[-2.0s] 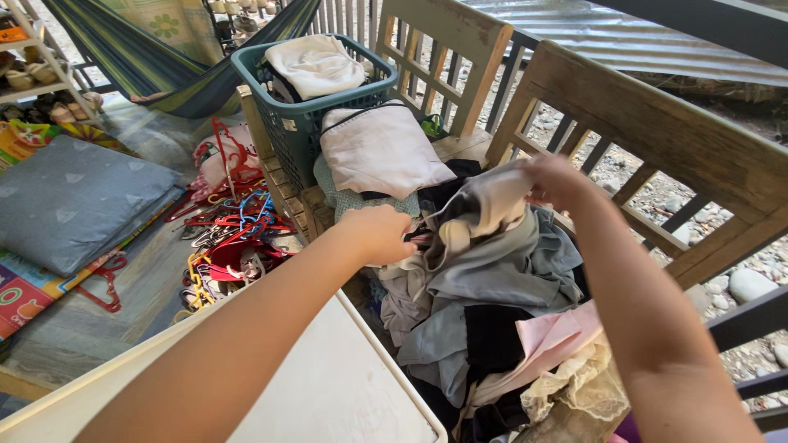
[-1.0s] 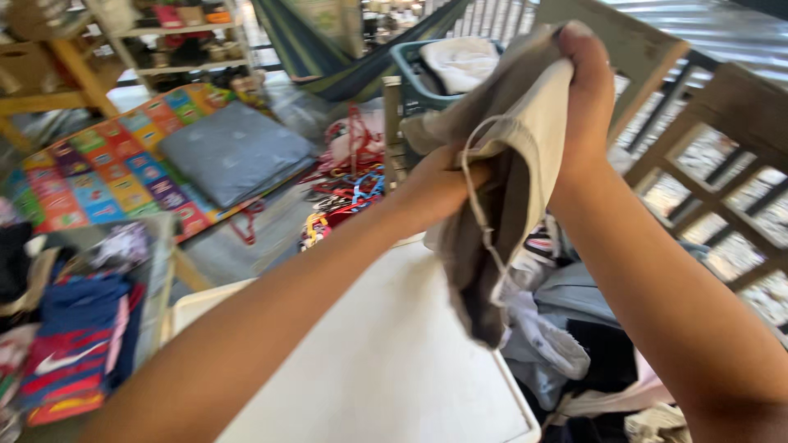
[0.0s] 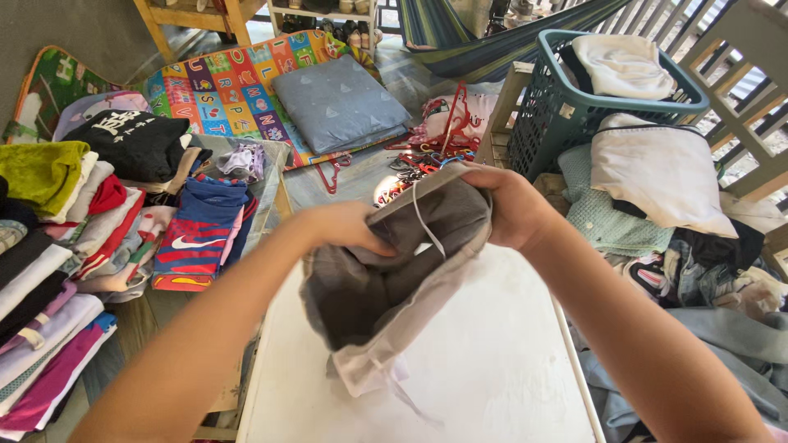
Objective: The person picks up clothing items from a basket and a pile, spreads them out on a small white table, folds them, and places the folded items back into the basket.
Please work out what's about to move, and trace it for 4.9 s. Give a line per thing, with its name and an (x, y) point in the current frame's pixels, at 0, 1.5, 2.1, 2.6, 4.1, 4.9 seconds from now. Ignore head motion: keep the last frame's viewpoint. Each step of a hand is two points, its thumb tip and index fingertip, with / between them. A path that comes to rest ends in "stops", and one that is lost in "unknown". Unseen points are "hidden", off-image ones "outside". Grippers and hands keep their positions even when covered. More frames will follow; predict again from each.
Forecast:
gray drawstring shorts: (394, 271) (388, 231) (436, 259) (419, 222) (440, 266) (398, 260)
left hand: (390, 250)/(392, 233) (363, 188)/(367, 206) (440, 209)/(410, 210) (367, 136)/(367, 119) (407, 270)/(380, 296) (300, 212)/(327, 218)
right hand: (466, 177)/(442, 173) (502, 143)/(488, 144) (453, 127)/(443, 142) (489, 101)/(484, 90) (475, 226)/(480, 218) (539, 218)/(550, 217)

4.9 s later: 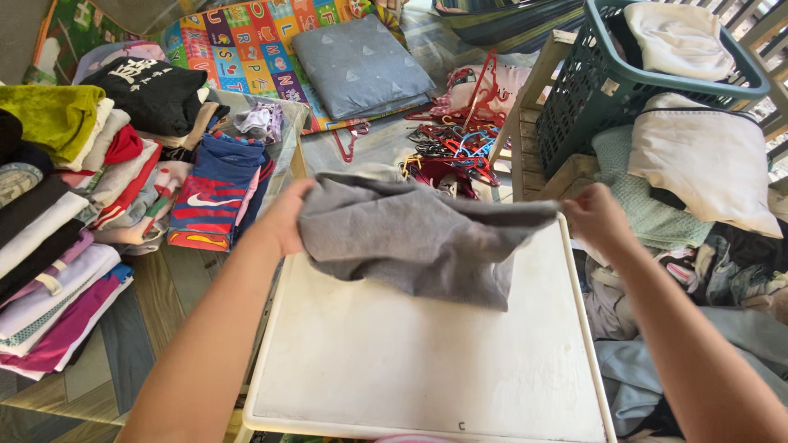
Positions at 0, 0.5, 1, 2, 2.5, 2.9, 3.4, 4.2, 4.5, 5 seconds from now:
gray drawstring shorts: (412, 236) (413, 228) (433, 219) (465, 252) (492, 190) (482, 221) (472, 187) (476, 113) (429, 251) (429, 273)
left hand: (316, 179)/(343, 188) (314, 143)/(357, 154) (385, 129)/(429, 151) (471, 213)/(475, 202) (381, 123)/(380, 101) (369, 158)/(382, 154) (317, 87)/(317, 75) (355, 97)/(331, 83) (355, 319)/(358, 316) (359, 380)/(352, 374)
right hand: (563, 205)/(574, 206) (407, 307)/(399, 291) (415, 244)/(405, 226) (481, 204)/(464, 156) (628, 126)/(640, 109) (695, 97)/(676, 105) (675, 85)/(647, 116) (669, 101)/(681, 77) (554, 313)/(536, 310) (539, 379)/(535, 372)

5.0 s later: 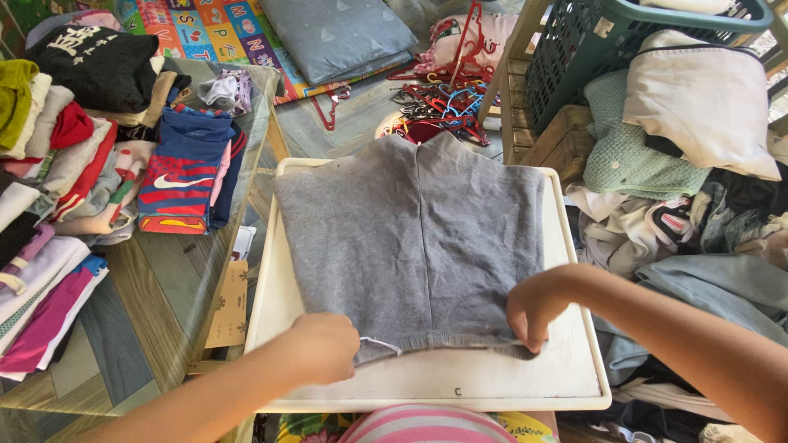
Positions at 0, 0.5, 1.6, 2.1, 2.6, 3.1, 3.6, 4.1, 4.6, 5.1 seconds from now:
gray drawstring shorts: (416, 246) (417, 261) (422, 258) (424, 258) (423, 255) (422, 255) (421, 256) (418, 261) (428, 257) (369, 248)
left hand: (349, 360)/(342, 353) (389, 188)/(375, 177) (417, 155)/(401, 159) (353, 135)/(351, 133) (350, 169)/(348, 164) (351, 169)/(345, 164) (320, 125)/(314, 115) (446, 225)/(429, 189) (439, 218)/(432, 195) (344, 155)/(343, 155)
right hand: (533, 345)/(528, 338) (464, 166)/(475, 157) (466, 157)/(469, 159) (457, 155)/(474, 146) (451, 157)/(467, 146) (451, 157)/(466, 147) (452, 157)/(465, 149) (471, 149)/(470, 153) (530, 242)/(537, 248) (304, 225)/(308, 216)

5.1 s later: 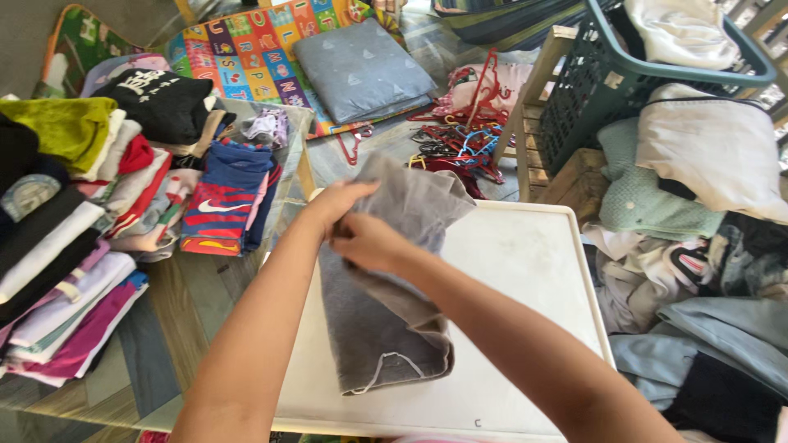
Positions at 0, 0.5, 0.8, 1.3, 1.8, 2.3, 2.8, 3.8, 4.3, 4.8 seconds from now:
gray drawstring shorts: (392, 271) (374, 270) (377, 271) (376, 272) (381, 283) (409, 218) (422, 221) (419, 233) (416, 232) (441, 219)
left hand: (371, 185)/(369, 184) (338, 204)/(340, 211) (335, 225)/(339, 228) (328, 229)/(330, 225) (334, 256)/(312, 258) (343, 158)/(356, 158) (361, 249)/(362, 250) (373, 215)/(352, 210) (460, 282)/(452, 237) (402, 158)/(436, 172)
right hand: (334, 248)/(337, 239) (377, 374)/(344, 330) (381, 349)/(354, 320) (426, 370)/(386, 334) (427, 236)/(430, 243) (491, 142)/(473, 148) (497, 238)/(491, 238) (473, 207)/(483, 208) (486, 199)/(486, 213) (492, 209)/(471, 207)

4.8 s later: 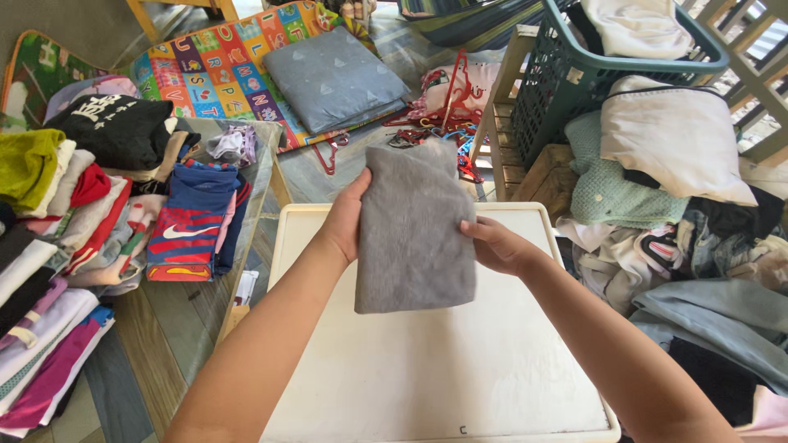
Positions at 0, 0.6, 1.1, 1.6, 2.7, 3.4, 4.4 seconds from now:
gray drawstring shorts: (415, 230) (564, 129) outside outside outside outside outside
left hand: (372, 171)/(408, 182) (435, 228)/(419, 198) (418, 195)/(411, 189) (405, 223)/(394, 215) (563, 71)/(554, 51) (533, 125)/(526, 111) (483, 221)/(480, 191)
right hand: (466, 216)/(448, 214) (542, 139)/(539, 110) (542, 75)/(532, 49) (618, 18)/outside (561, 50)/(576, 32) (562, 55)/(578, 27) (490, 211)/(493, 184)

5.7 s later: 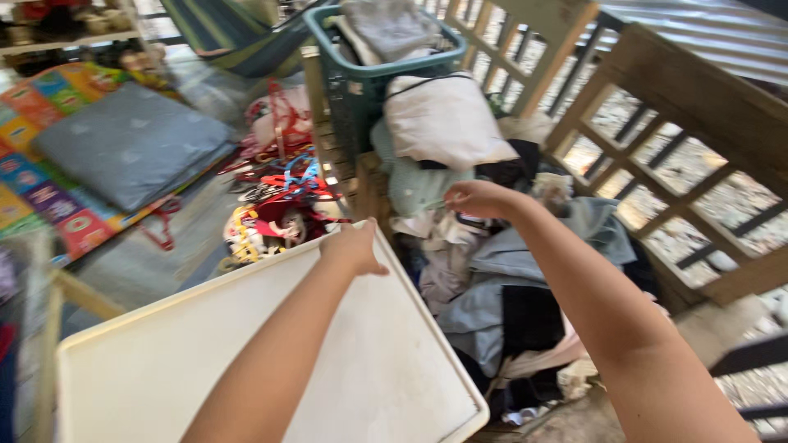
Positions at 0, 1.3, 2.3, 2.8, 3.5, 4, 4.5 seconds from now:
light blue-gray garment: (517, 265) (647, 94) (262, 341) (246, 325) (266, 322) (274, 317) (222, 221)
left hand: (382, 278)/(368, 220) (399, 317)/(390, 253) (121, 295)/(141, 289) (100, 282)/(115, 265) (238, 385)/(208, 330) (166, 420)/(170, 396) outside
right hand: (447, 208)/(445, 202) (722, 13)/(738, 27) (314, 240)/(318, 224) (388, 279)/(388, 271) (336, 269)/(328, 246) (401, 262)/(391, 254) (403, 114)/(390, 94)

